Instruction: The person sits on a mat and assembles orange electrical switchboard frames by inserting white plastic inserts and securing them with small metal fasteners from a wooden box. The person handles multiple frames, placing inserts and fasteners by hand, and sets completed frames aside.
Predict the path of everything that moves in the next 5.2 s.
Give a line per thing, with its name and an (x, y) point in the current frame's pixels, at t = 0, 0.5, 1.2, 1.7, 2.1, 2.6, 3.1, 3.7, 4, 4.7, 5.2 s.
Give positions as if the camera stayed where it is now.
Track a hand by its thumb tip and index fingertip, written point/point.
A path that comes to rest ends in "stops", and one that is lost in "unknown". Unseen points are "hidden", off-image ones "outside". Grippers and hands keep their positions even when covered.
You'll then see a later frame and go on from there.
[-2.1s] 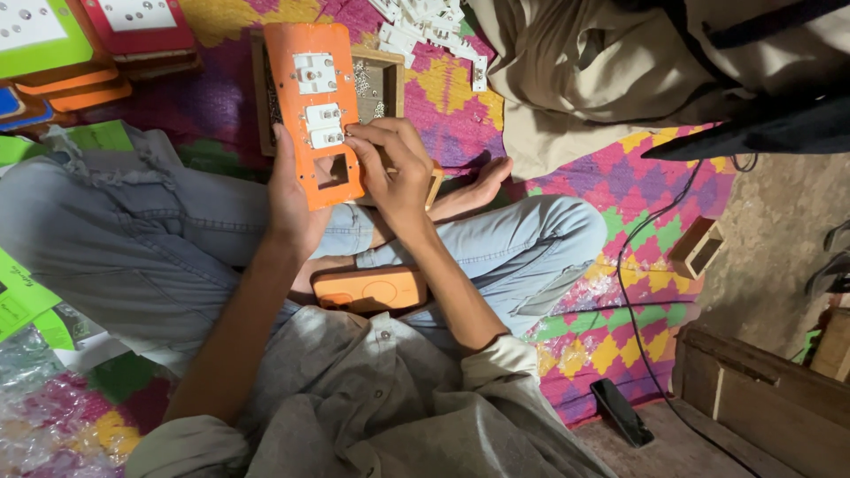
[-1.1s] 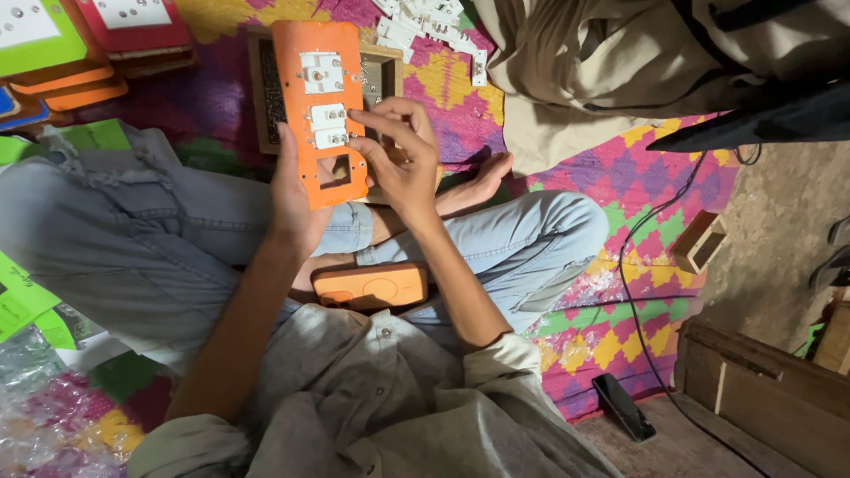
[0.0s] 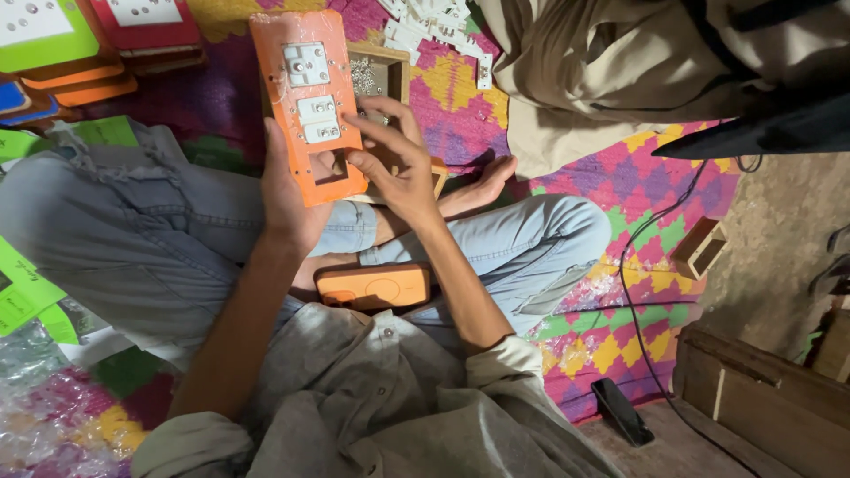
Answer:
orange switchboard frame: (311, 108) (312, 110) (316, 112) (320, 112) (315, 105) (387, 132) (367, 129) (343, 131) (338, 133) (334, 132) (357, 111)
left hand: (263, 125)/(314, 89) (265, 126)/(312, 90) (268, 123)/(318, 92) (274, 125)/(326, 97) (283, 127)/(325, 105) (385, 174)/(315, 94) (363, 155)/(319, 113) (361, 152)/(285, 126) (349, 144)/(285, 120) (326, 124)/(294, 119) (310, 120)/(312, 117)
right hand: (348, 158)/(352, 128) (348, 161)/(356, 126) (347, 161)/(360, 136) (346, 163)/(361, 132) (371, 142)/(377, 129) (439, 127)/(423, 116) (437, 135)/(422, 115) (407, 143)/(397, 127) (400, 146)/(387, 135) (396, 145)/(384, 127) (411, 126)/(411, 97)

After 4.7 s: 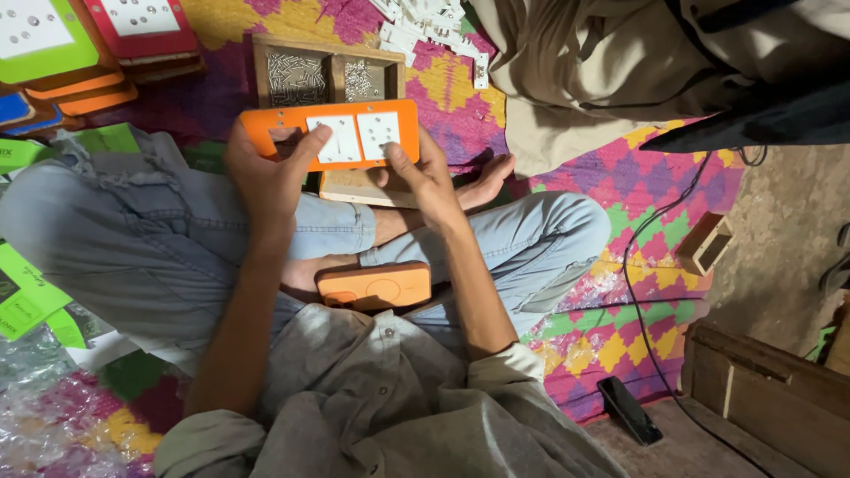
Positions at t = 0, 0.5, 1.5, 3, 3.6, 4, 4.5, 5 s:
orange switchboard frame: (329, 135) (352, 114) (372, 156) (369, 186) (362, 174) (365, 167) (359, 169) (367, 183)
white socket insert: hidden hidden hidden hidden (438, 22) (429, 137) (395, 160) (407, 184)
left hand: (322, 127)/(290, 124) (306, 123)/(308, 120) (332, 148)/(314, 133) (376, 218)/(368, 154) (376, 206)/(355, 140) (375, 188)/(358, 131) (372, 189)/(359, 135) (377, 210)/(373, 149)
right hand: (391, 146)/(380, 129) (407, 127)/(406, 99) (411, 147)/(410, 135) (429, 49)/(439, 32) (441, 24)/(438, 5) (434, 152)/(432, 128) (404, 165)/(423, 164) (414, 127)/(415, 118)

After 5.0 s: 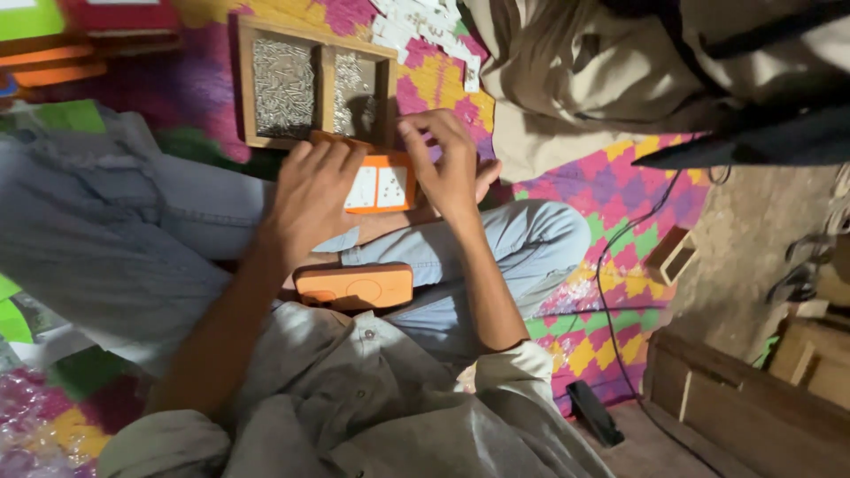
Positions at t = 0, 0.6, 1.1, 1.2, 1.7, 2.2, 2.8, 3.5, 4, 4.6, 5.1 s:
orange switchboard frame: (351, 183) (350, 187) (351, 183) (353, 182) (357, 181) (354, 180) (353, 181) (292, 133) (199, 110) (234, 119) (269, 129)
white socket insert: (392, 186) (382, 188) (385, 184) (386, 181) (396, 182) (391, 179) (393, 179) (302, 104) (174, 61) (219, 71) (262, 81)
left hand: (360, 210)/(359, 149) (349, 213)/(353, 158) (359, 216)/(351, 148) (354, 211)/(351, 145) (385, 211)/(357, 152) (383, 205)/(354, 152) (377, 212)/(361, 145) (319, 144)/(280, 84) (140, 96)/(206, 60) (178, 94)/(247, 67) (222, 98)/(284, 78)
right hand: (403, 129)/(404, 120) (301, 85)/(293, 89) (328, 81)/(326, 68) (378, 92)/(372, 79) (417, 167)/(414, 163) (403, 165)/(404, 156) (402, 158)/(402, 149) (425, 137)/(411, 136) (350, 112)/(345, 92) (348, 106)/(350, 94) (355, 108)/(365, 90)

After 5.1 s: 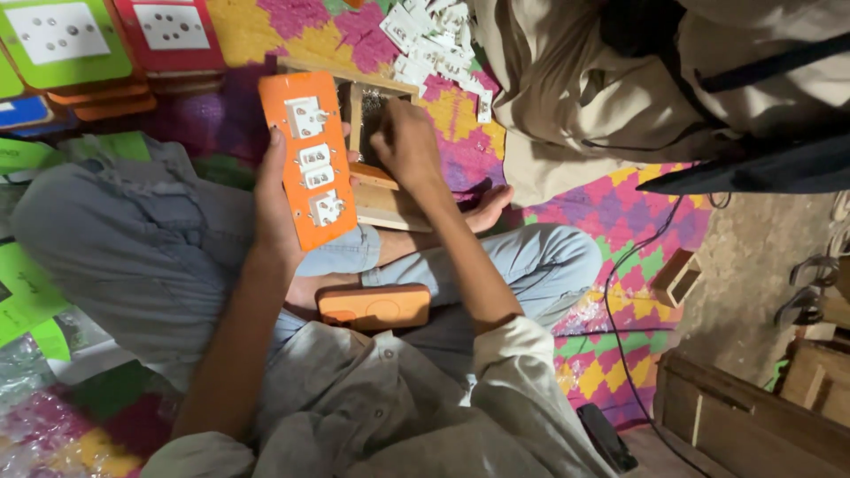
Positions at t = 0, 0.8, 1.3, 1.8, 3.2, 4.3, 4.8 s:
orange switchboard frame: (309, 159) (358, 190) (364, 196) (369, 199) (366, 199) (348, 186) (348, 186)
white socket insert: (305, 117) (361, 153) (370, 160) (376, 165) (374, 164) (350, 146) (351, 148)
left hand: (271, 132)/(323, 113) (330, 159)/(370, 163) (340, 163)/(377, 169) (346, 165)/(382, 172) (339, 164)/(382, 171) (309, 150)/(364, 143) (311, 155)/(364, 148)
right hand: (379, 139)/(389, 122) (395, 163)/(391, 151) (393, 167)/(396, 154) (399, 167)/(402, 158) (395, 170)/(401, 161) (376, 186)/(381, 170) (371, 191)/(379, 161)

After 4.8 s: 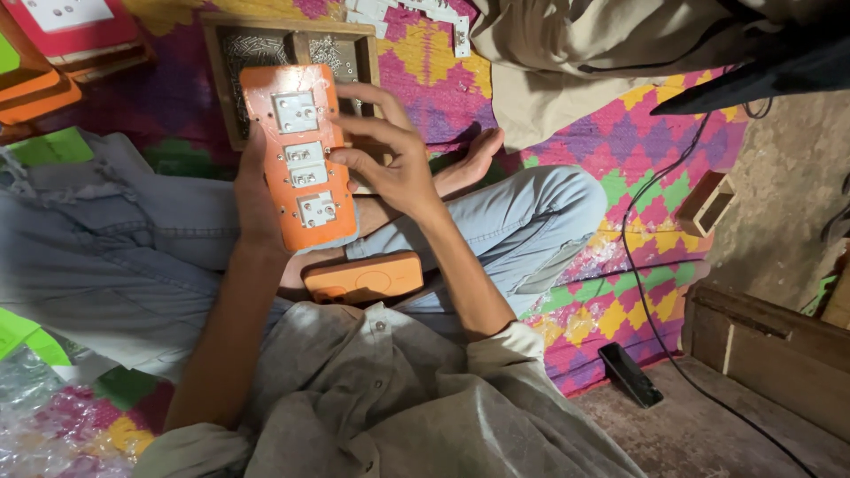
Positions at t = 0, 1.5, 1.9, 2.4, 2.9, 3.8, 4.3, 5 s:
orange switchboard frame: (300, 157) (299, 156) (299, 155) (299, 134) (269, 157) (234, 150) (251, 151) (300, 161)
white socket insert: (296, 112) (295, 110) (295, 110) (289, 94) (249, 122) (200, 117) (225, 116) (288, 128)
left hand: (248, 128)/(313, 109) (247, 125)/(311, 107) (246, 126)/(313, 112) (292, 134)/(260, 100) (261, 121)/(243, 104) (213, 109)/(191, 95) (234, 110)/(216, 99) (297, 125)/(288, 108)
right hand: (328, 158)/(327, 123) (331, 154)/(334, 96) (333, 146)/(340, 129) (331, 149)/(330, 118) (366, 109)/(360, 103) (272, 88)/(271, 78) (281, 89)/(270, 72) (327, 132)/(329, 122)

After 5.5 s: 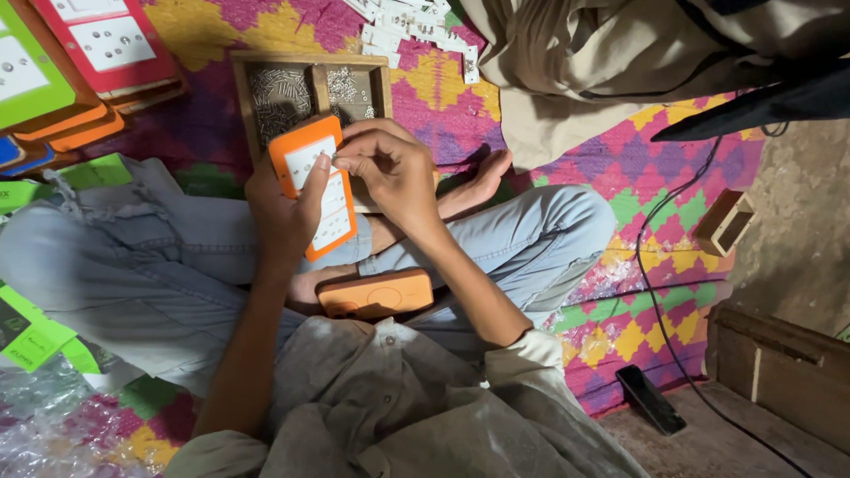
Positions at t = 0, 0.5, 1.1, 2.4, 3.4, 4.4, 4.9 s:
orange switchboard frame: (316, 187) (321, 190) (370, 183) (119, 80) (221, 84) (258, 92) (257, 94)
white socket insert: (311, 162) (314, 164) (353, 152) (204, 147) (267, 151) (291, 156) (293, 158)
left hand: (323, 160)/(311, 134) (319, 164)/(311, 140) (381, 243)/(357, 148) (93, 161)/(166, 93) (183, 140)/(272, 110) (216, 145)/(285, 110) (216, 144)/(282, 105)
right hand: (344, 160)/(344, 155) (345, 161)/(352, 147) (377, 147)/(374, 155) (366, 131)/(354, 118) (359, 113)/(359, 104) (325, 153)/(316, 142) (318, 156)/(317, 140)

